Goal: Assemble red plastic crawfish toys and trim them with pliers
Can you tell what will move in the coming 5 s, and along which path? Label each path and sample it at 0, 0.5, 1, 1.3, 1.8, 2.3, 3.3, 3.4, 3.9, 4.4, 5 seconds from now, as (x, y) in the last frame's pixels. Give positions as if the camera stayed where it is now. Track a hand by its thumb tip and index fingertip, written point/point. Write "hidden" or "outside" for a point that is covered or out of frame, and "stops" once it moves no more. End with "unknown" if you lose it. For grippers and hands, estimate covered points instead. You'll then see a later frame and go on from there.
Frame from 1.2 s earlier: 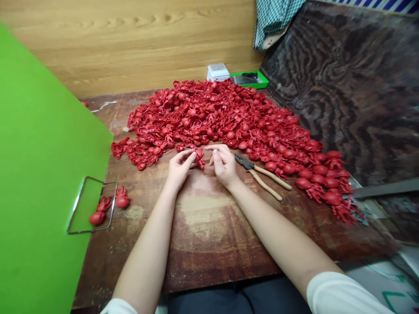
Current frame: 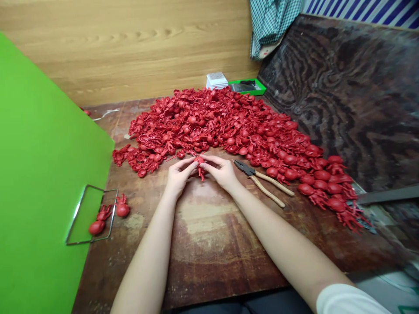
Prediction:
right hand: (200, 165)/(199, 157) (225, 150)/(223, 151) (205, 160)/(201, 155) (202, 163)/(200, 155) (202, 162)/(200, 155) (203, 163)/(199, 156) (202, 164)/(196, 156) (202, 165)/(196, 157) (202, 163)/(196, 154) (201, 164)/(196, 156) (200, 168)/(193, 157)

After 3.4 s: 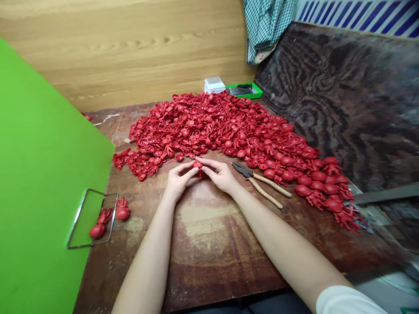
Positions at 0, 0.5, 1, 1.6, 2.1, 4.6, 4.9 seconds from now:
red plastic toy figure: (198, 167) (198, 165) (198, 166) (198, 168) (200, 171) (205, 180) (203, 176)
left hand: (199, 169)/(197, 162) (197, 167)/(196, 160) (198, 168)/(196, 160) (198, 168)/(196, 167) (200, 168)/(199, 162) (212, 184)/(207, 180) (209, 180)/(204, 172)
right hand: (200, 168)/(194, 160) (201, 166)/(195, 158) (200, 167)/(195, 159) (198, 171)/(191, 161) (202, 158)/(193, 151) unknown

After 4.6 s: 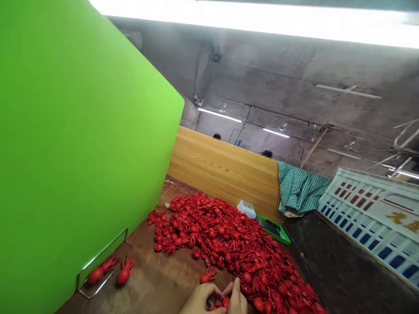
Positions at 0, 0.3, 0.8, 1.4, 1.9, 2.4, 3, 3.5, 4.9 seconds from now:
red plastic toy figure: (223, 304) (224, 296) (220, 282) (221, 287) (215, 288) (217, 283) (218, 293) (222, 291) (223, 290)
left hand: outside/(223, 306) (230, 307)/(225, 292) (225, 284)/(221, 289) (222, 280)/(220, 277) (218, 272)/(218, 282) (230, 292)/(227, 289) (231, 296)/(223, 303) (234, 301)/(228, 283) (236, 296)/(229, 290)

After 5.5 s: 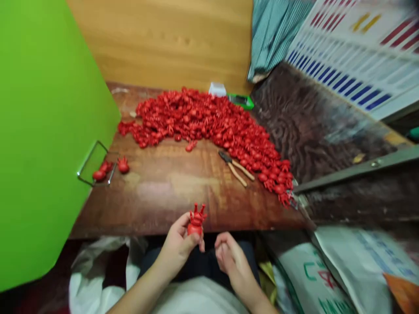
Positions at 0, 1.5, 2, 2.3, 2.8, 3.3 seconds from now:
red plastic toy figure: (196, 223) (204, 226) (204, 223) (204, 221) (209, 230) (212, 216)
left hand: (201, 231)/(202, 226) (218, 236)/(211, 246) unknown
right hand: (218, 247)/(213, 251) (203, 227)/(205, 246) (203, 236)/(205, 252) (204, 232)/(205, 254) (208, 227)/(208, 250) (229, 230)/(216, 240)

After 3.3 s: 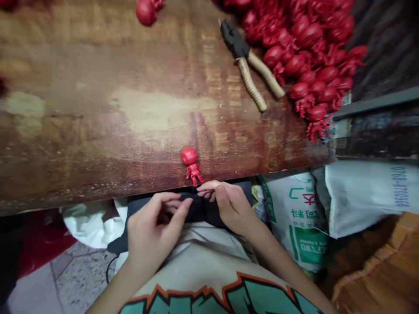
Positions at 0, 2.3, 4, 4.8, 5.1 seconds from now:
red plastic toy figure: (192, 165) outside outside (185, 224) (183, 217)

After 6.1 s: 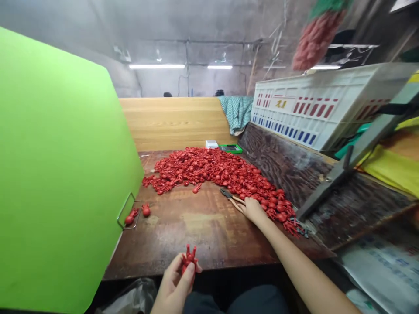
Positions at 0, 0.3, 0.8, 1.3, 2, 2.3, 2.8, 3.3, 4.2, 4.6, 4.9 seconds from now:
red plastic toy figure: (190, 260) (169, 252) (174, 247) (181, 245) (191, 252) (199, 253) (202, 260) (208, 277) (204, 265) (202, 261) (210, 261)
pliers with tan handles: (232, 199) (232, 201) (219, 250) (228, 250) (242, 259) (248, 267) (238, 293) (234, 301) (251, 300) (240, 295) (235, 294)
left hand: (196, 261)/(198, 264) (166, 248)/(177, 242) (160, 251)/(179, 233) (176, 243)/(180, 226) (187, 248)/(190, 231) (199, 253)/(206, 240) (198, 265)/(208, 255) (213, 291)/(219, 267) unknown
right hand: (239, 204)/(243, 202) (236, 208)/(239, 206) (227, 296)/(220, 271) outside/(228, 264) outside/(241, 266) outside/(248, 274) outside outside/(232, 296) outside/(236, 286) outside/(230, 285) outside/(226, 292)

